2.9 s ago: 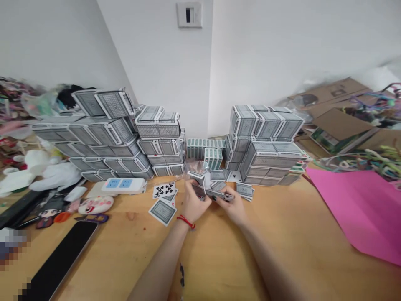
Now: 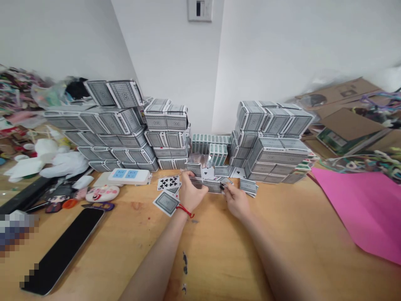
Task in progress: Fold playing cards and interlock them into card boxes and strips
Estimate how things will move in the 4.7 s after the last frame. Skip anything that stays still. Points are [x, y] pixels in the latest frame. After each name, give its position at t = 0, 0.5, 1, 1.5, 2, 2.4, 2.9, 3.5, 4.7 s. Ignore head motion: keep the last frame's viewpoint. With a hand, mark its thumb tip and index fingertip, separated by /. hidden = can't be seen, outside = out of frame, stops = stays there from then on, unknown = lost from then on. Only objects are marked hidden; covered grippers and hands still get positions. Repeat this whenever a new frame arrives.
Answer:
interlocked folded playing card strip: [207, 184] [207, 185] [206, 185] [205, 184] [209, 184] [209, 176] [192, 184] [191, 191] [192, 191]
left hand: [202, 187]/[194, 176] [202, 187]/[194, 177] [202, 187]/[193, 177] [199, 185]/[193, 177] [203, 185]/[196, 176] [195, 177]/[196, 168] [171, 169]/[186, 165] [170, 168]/[183, 176] [179, 170]/[183, 179]
right hand: [225, 189]/[223, 196] [222, 191]/[221, 197] [222, 192]/[218, 195] [222, 191]/[220, 196] [223, 186]/[226, 195] [228, 181]/[226, 189] [201, 206]/[199, 208] [195, 210]/[197, 217] [195, 214]/[193, 220]

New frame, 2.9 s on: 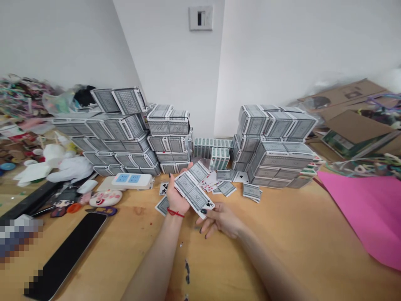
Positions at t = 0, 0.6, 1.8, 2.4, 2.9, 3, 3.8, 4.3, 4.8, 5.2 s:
interlocked folded playing card strip: [194, 189] [193, 196] [194, 196] [195, 196] [196, 196] [196, 196] [205, 186] [200, 186] [200, 185] [192, 192]
left hand: [173, 174]/[188, 170] [172, 173]/[186, 181] [181, 175]/[185, 184] [183, 178]/[185, 184] [183, 178]/[185, 185] [184, 178]/[186, 185] [198, 179]/[210, 182] [185, 174]/[203, 183] [183, 174]/[206, 175] [176, 171]/[185, 176]
right hand: [204, 212]/[202, 213] [198, 216]/[200, 224] [197, 220]/[196, 226] [198, 217]/[199, 224] [198, 217]/[196, 221] [198, 218]/[195, 221] [204, 206]/[205, 218] [201, 208]/[201, 220] [202, 208]/[203, 220] [199, 217]/[198, 221]

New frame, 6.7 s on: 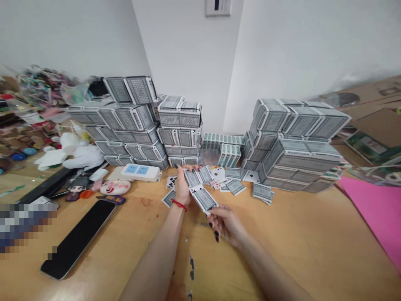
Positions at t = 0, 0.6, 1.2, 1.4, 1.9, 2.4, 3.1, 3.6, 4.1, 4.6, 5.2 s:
interlocked folded playing card strip: [200, 188] [201, 188] [209, 181] [215, 182] [211, 180] [208, 180] [214, 182] [217, 182] stops
left hand: [179, 166]/[192, 173] [179, 166]/[193, 174] [194, 174]/[199, 161] [207, 183]/[207, 169] [212, 185]/[195, 162] unknown
right hand: [209, 211]/[208, 218] [209, 212]/[209, 219] [219, 202]/[218, 191] [234, 189]/[232, 186] [235, 197]/[228, 187] [235, 201]/[224, 188] [234, 192]/[231, 193] [235, 190]/[234, 191] [235, 191]/[236, 193] [236, 187]/[235, 186] [242, 187]/[238, 176]

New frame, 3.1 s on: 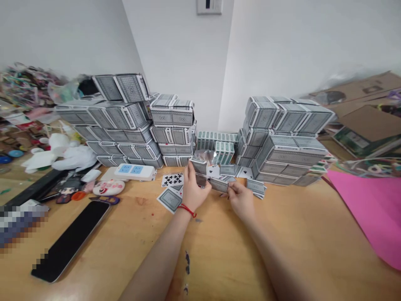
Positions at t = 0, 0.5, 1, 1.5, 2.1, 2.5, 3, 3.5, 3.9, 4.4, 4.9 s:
interlocked folded playing card strip: [208, 179] [211, 179] [211, 179] [210, 178] [212, 178] [208, 179] [208, 182] [207, 183] [210, 177] [210, 188] [205, 191]
left hand: [206, 182]/[191, 160] [203, 178]/[204, 170] [207, 181]/[204, 169] [207, 179]/[203, 169] [210, 182]/[205, 170] [205, 183]/[202, 171] [204, 185]/[202, 173] [205, 186]/[203, 174] [192, 170]/[206, 172] [198, 177]/[204, 170] [207, 188]/[206, 178]
right hand: [228, 188]/[225, 189] [229, 186]/[228, 187] [229, 187]/[230, 189] [229, 183]/[229, 182] [235, 183]/[232, 172] [220, 194]/[224, 178] [219, 198]/[221, 181] [218, 199]/[219, 181] [224, 192]/[222, 182] [232, 181]/[232, 198] [216, 198]/[220, 177]

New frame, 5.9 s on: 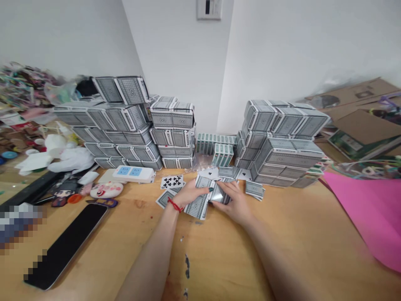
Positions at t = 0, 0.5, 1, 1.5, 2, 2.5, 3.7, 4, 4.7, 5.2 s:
interlocked folded playing card strip: [205, 196] [205, 197] [209, 187] [216, 177] [214, 181] [211, 183] [213, 185] [211, 181] [213, 181] [215, 186]
left hand: [212, 190]/[212, 183] [213, 194]/[214, 187] [205, 186]/[206, 178] [204, 179]/[201, 165] [212, 186]/[213, 179] [213, 189]/[212, 182] [214, 191]/[212, 182] [212, 187]/[210, 180] unknown
right hand: [214, 202]/[215, 182] [213, 203]/[214, 182] [232, 187]/[235, 172] [236, 182]/[235, 171] [233, 182]/[228, 178] [230, 184]/[225, 192] [227, 185]/[225, 188] [230, 183]/[225, 179] [238, 179]/[228, 180] [232, 181]/[219, 177]

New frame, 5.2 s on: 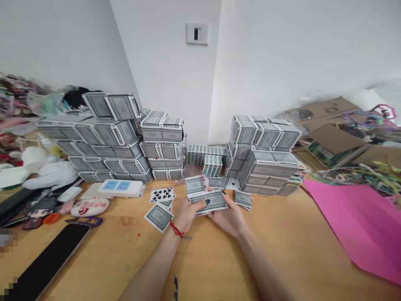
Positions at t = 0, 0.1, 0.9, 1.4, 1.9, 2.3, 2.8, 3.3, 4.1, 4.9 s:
interlocked folded playing card strip: [205, 198] [205, 198] [205, 199] [204, 197] [203, 198] [205, 199] [200, 219] [204, 218] stops
left hand: [209, 202]/[208, 191] [209, 202]/[208, 191] [211, 203]/[211, 195] [208, 201]/[208, 192] [208, 200]/[207, 193] [211, 202]/[211, 195] [187, 194]/[203, 197] [198, 212]/[207, 202] [196, 199]/[201, 202] [188, 191]/[197, 187]
right hand: [221, 193]/[208, 190] [221, 193]/[209, 190] [224, 193]/[211, 192] [223, 193]/[212, 191] [221, 198]/[214, 200] [223, 196]/[216, 199] [218, 200]/[217, 211] [230, 195]/[225, 196] [218, 199]/[216, 200] [215, 204]/[213, 198]

